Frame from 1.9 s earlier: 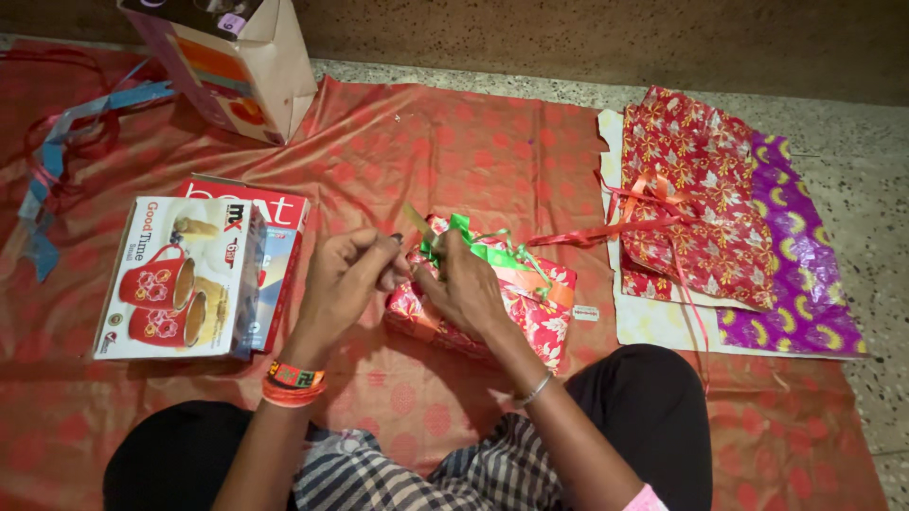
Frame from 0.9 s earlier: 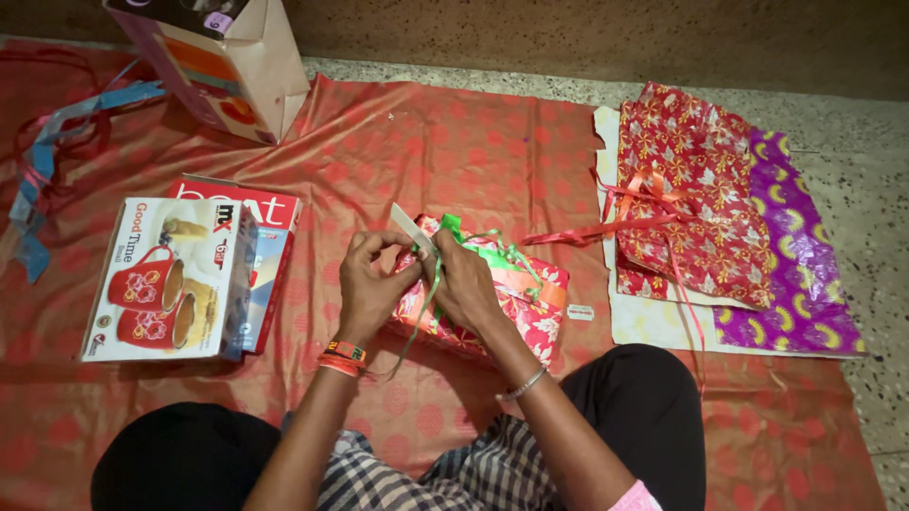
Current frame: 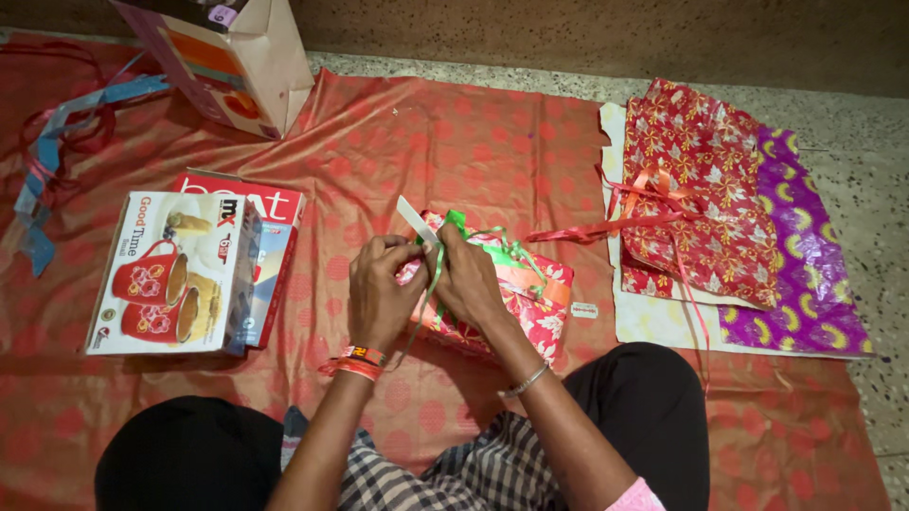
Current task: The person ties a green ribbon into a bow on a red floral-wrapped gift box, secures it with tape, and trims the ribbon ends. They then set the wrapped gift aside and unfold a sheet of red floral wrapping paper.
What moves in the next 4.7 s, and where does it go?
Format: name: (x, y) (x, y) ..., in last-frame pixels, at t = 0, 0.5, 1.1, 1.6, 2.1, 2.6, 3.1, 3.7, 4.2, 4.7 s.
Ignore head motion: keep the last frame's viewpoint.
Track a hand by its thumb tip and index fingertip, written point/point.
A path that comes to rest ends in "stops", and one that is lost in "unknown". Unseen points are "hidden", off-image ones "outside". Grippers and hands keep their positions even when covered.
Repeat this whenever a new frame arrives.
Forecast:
small knife with red handle: (429, 234) (427, 234) (549, 235) (576, 306) (542, 305) (590, 274) (440, 245) (434, 238) (426, 237) (436, 256)
green ribbon bow: (454, 230) (452, 233) (448, 249) (448, 247) (451, 247) (451, 246) (450, 242) (448, 241) (453, 239) (459, 238)
left hand: (428, 262)/(419, 252) (430, 253)/(422, 256) (426, 256)/(418, 256) (424, 255)/(415, 254) (430, 257)/(420, 257) (428, 257)/(417, 255) (430, 264)/(419, 253) (400, 262)/(407, 263) (414, 234)/(412, 250) (451, 220)/(441, 228)
right hand: (428, 245)/(443, 244) (428, 242)/(440, 243) (546, 244)/(548, 253) (584, 329)/(577, 308) (554, 316)/(548, 302) (593, 300)/(596, 281) (446, 262)/(445, 228) (447, 260)/(442, 234) (443, 265)/(432, 235) (434, 266)/(437, 240)

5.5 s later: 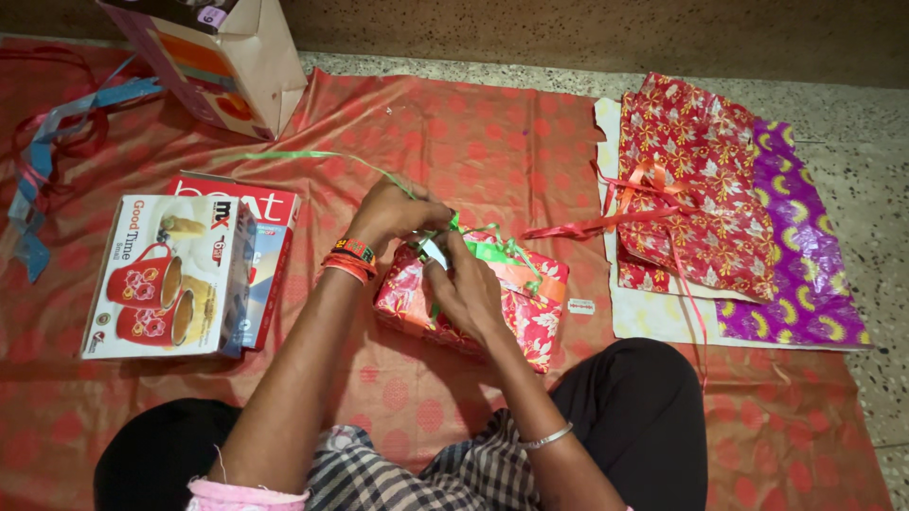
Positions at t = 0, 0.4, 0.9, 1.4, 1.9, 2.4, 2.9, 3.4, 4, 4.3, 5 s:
small knife with red handle: (433, 253) (430, 253) (429, 243) (430, 243) (428, 244) (425, 239) (457, 223) (495, 224) (473, 247) (469, 250) (559, 255)
left hand: (445, 214)/(439, 220) (447, 210)/(446, 216) (403, 267)/(400, 255) (421, 258)/(417, 248) (417, 259)/(414, 253) (415, 260)/(414, 253) (417, 258)/(414, 251) (418, 261)/(413, 254) (465, 276)/(458, 254) (461, 272)/(461, 271) (425, 283)/(425, 283)
right hand: (433, 266)/(439, 252) (420, 254)/(444, 243) (426, 251)/(444, 251) (430, 250)/(444, 251) (430, 251)/(440, 253) (431, 245)/(434, 259) (467, 231)/(474, 247) (505, 236)/(517, 257) (482, 258)/(488, 273) (478, 264)/(483, 278) (574, 251)/(566, 273)

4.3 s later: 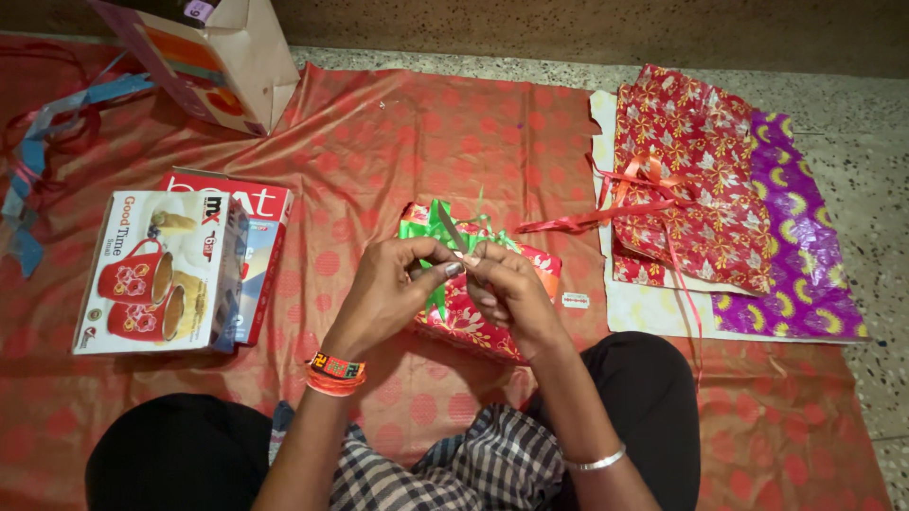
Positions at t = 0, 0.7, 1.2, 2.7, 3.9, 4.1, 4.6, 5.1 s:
small knife with red handle: (462, 244) (552, 248) (553, 250) (529, 277) (582, 267) (574, 271) stops
left hand: (454, 266)/(454, 265) (419, 277)/(419, 277) (406, 269)/(410, 243) (488, 304)/(476, 293) (476, 365)/(476, 315) (565, 449)/(561, 381) (447, 323)/(430, 276) (516, 382)/(491, 361)
right hand: (471, 258)/(476, 272) (566, 244)/(558, 266) (560, 250)/(560, 270) (537, 276)/(523, 282) (593, 261)/(583, 274) (583, 266)/(576, 280) (573, 274)/(567, 284) (576, 273)/(568, 284)

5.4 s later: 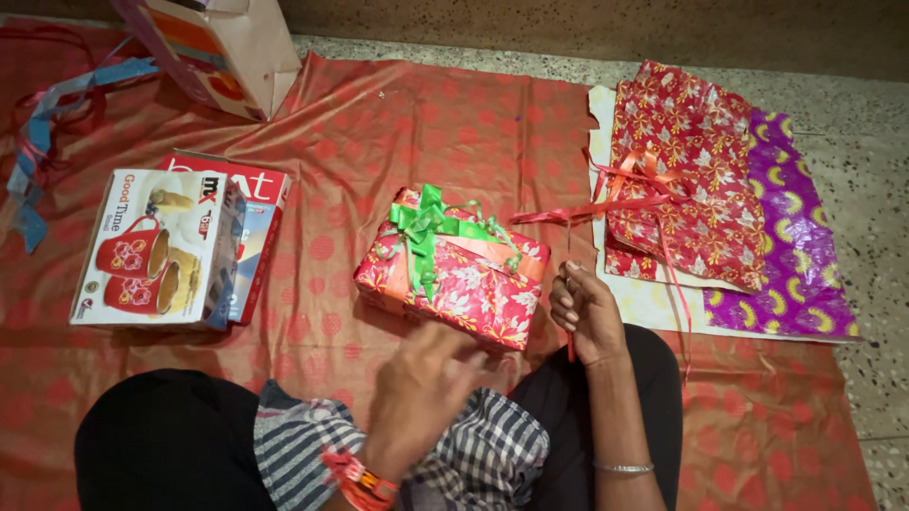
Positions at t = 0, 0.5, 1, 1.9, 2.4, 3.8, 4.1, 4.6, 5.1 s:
small knife with red handle: (570, 264) (571, 255) (562, 264) (543, 267) hidden (580, 257) (578, 254) (575, 261) (573, 266)
green ribbon bow: (423, 221) (423, 221) (423, 221) (423, 219) (423, 219) (439, 187) stops
left hand: (479, 357)/(467, 342) (398, 285)/(372, 240) (425, 308)/(402, 301) (424, 298)/(414, 290) (387, 296)/(346, 269) (495, 239)/(444, 180) (499, 239)/(444, 180) (503, 243)/(444, 181) (505, 260)/(447, 205)
right hand: (573, 265)/(567, 275) (542, 268)/(558, 256) (540, 291)/(531, 281) (527, 285)/(528, 275) (554, 273)/(556, 265) (551, 266)/(546, 267) stops

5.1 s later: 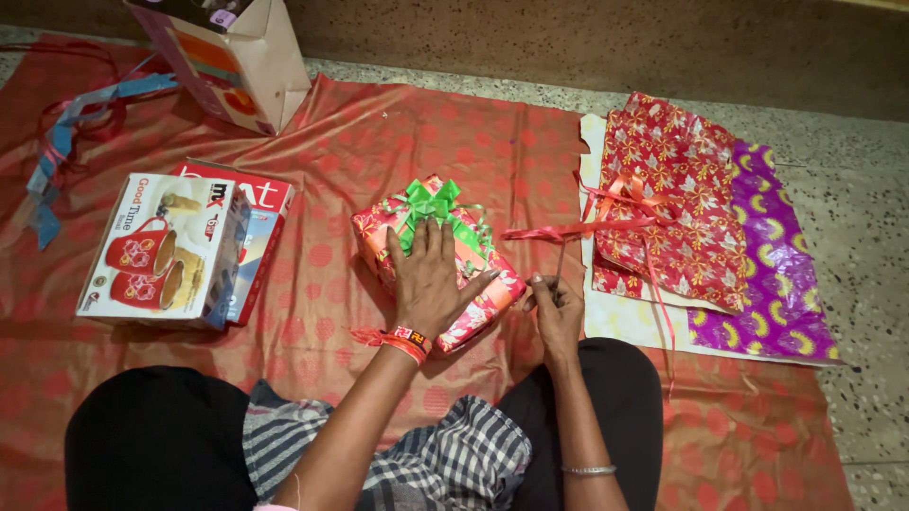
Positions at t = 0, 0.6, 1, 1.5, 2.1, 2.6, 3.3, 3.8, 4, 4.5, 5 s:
red floral-wrapped gift box: (439, 264) (438, 264) (433, 268) (433, 267) (428, 266) (421, 270) (421, 270) (421, 270) (427, 278) (428, 258) (428, 215)
small knife with red handle: (557, 278) (551, 277) (539, 273) (531, 277) (519, 282) stops
green ribbon bow: (430, 204) (431, 206) (424, 209) (425, 205) (433, 202) (427, 204) (427, 204) (427, 204) (433, 213) (435, 197) (438, 154)
left hand: (495, 274)/(441, 219) (448, 290)/(398, 243) (440, 302)/(360, 265) (437, 298)/(371, 264) (409, 272)/(362, 230) (435, 315)/(421, 270) (424, 319)/(406, 274) (340, 283)/(310, 266) (384, 290)/(363, 272) (396, 287)/(399, 271) (391, 254)/(389, 240)
right hand: (538, 279)/(530, 285) (540, 278)/(534, 277) (532, 282)/(537, 270) (506, 298)/(515, 273) (482, 320)/(499, 289) (452, 332)/(467, 288) (482, 330)/(509, 292) (520, 285)/(503, 276) (506, 279)/(488, 283) (503, 281)/(484, 281) (496, 252)/(479, 257)

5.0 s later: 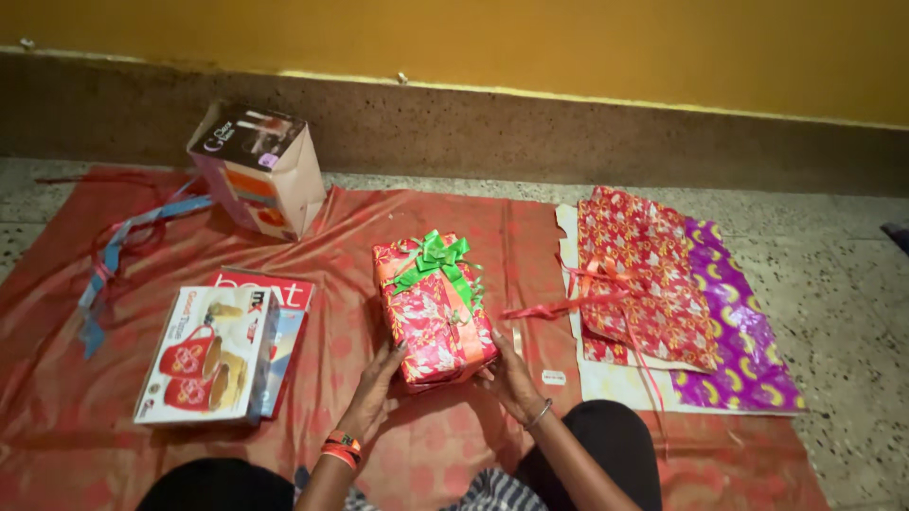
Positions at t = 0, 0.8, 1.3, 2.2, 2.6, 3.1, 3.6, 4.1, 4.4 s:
red floral-wrapped gift box: (435, 311) (408, 193) (390, 194) stops
green ribbon bow: (439, 257) (420, 154) (400, 148) stops
left hand: (403, 348)/(397, 333) (374, 207)/(382, 214) (358, 237)/(352, 235) (354, 347)/(346, 335) (345, 354)/(347, 342) (355, 390)/(363, 379) (491, 367)/(490, 356) (551, 351)/(550, 332) (554, 348)/(545, 323)
right hand: (495, 336)/(480, 341) (452, 227)/(439, 232) (457, 250)/(450, 248) (480, 361)/(463, 346) (493, 370)/(475, 362) (537, 385)/(527, 380) (588, 348)/(588, 333) (601, 333)/(610, 321) (588, 318)/(620, 307)

